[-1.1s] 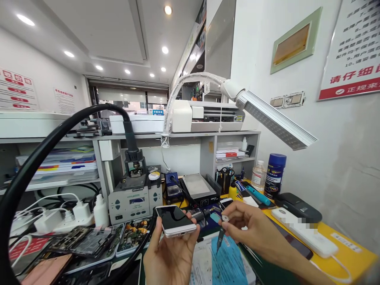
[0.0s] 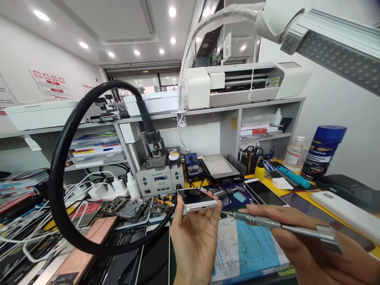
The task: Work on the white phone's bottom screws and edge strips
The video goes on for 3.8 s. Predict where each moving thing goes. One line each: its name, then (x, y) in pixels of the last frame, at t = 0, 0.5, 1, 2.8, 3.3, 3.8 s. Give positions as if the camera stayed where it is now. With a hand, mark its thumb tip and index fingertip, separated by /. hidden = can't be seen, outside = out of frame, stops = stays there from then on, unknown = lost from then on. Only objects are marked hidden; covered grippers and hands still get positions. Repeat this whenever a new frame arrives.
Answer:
silver precision screwdriver: (279, 226) (271, 235) (274, 237) hidden (268, 240) (272, 229)
right hand: (273, 230)/(263, 212) (260, 243)/(251, 217) (264, 245)/(258, 223) unknown

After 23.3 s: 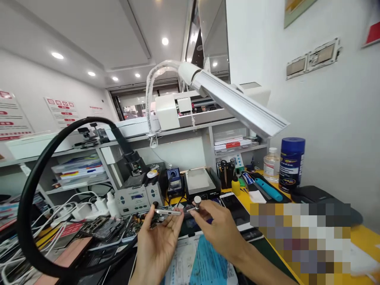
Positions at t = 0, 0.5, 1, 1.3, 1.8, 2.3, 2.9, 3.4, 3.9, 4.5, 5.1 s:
white smartphone: (166, 211) (167, 216) (165, 217) (166, 218) (165, 219) (159, 217) (161, 216) (161, 217) (166, 218) (167, 218) (164, 216)
silver precision screwdriver: (194, 205) (201, 200) (209, 210) (207, 216) (208, 220) (208, 221) (205, 221) (210, 220) (208, 206) (220, 193) (245, 147)
left hand: (158, 207)/(172, 206) (155, 209)/(170, 208) (156, 209)/(168, 210) (157, 209)/(169, 210) (157, 210)/(167, 209) (154, 211)/(162, 213) (155, 212)/(163, 214) (156, 212)/(164, 215) (158, 211)/(169, 211) (159, 211)/(170, 212) (161, 213)/(167, 209)
right hand: (194, 212)/(193, 213) (202, 194)/(200, 196) (201, 211)/(200, 207) (197, 215)/(197, 213) (198, 217)/(197, 218) (197, 214)/(197, 221) (197, 216)/(192, 219) (200, 220)/(191, 218) (201, 211)/(200, 203) (215, 193)/(216, 187) (238, 149)/(239, 149)

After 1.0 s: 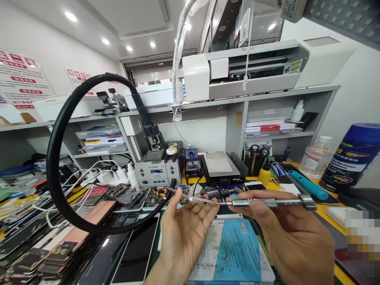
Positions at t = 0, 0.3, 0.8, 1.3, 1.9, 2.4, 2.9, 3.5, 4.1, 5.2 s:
silver precision screwdriver: (267, 203) (272, 212) (273, 217) (272, 218) (269, 218) (271, 217) (261, 197) (278, 183) (299, 130) hidden
left hand: (185, 188)/(198, 191) (186, 189)/(198, 192) (186, 190)/(197, 190) (183, 190)/(194, 194) (184, 191)/(194, 195) (185, 192)/(194, 196) (187, 190)/(199, 193) (188, 191)/(200, 194) (190, 193)/(199, 190) (191, 194)/(198, 192)
right hand: (253, 202)/(252, 196) (252, 207)/(253, 204) (254, 211)/(251, 211) (252, 206)/(250, 214) (251, 208)/(246, 211) (251, 213)/(240, 209) (250, 201)/(247, 191) (270, 182)/(268, 175) (287, 132)/(287, 133) (257, 141)/(261, 141)

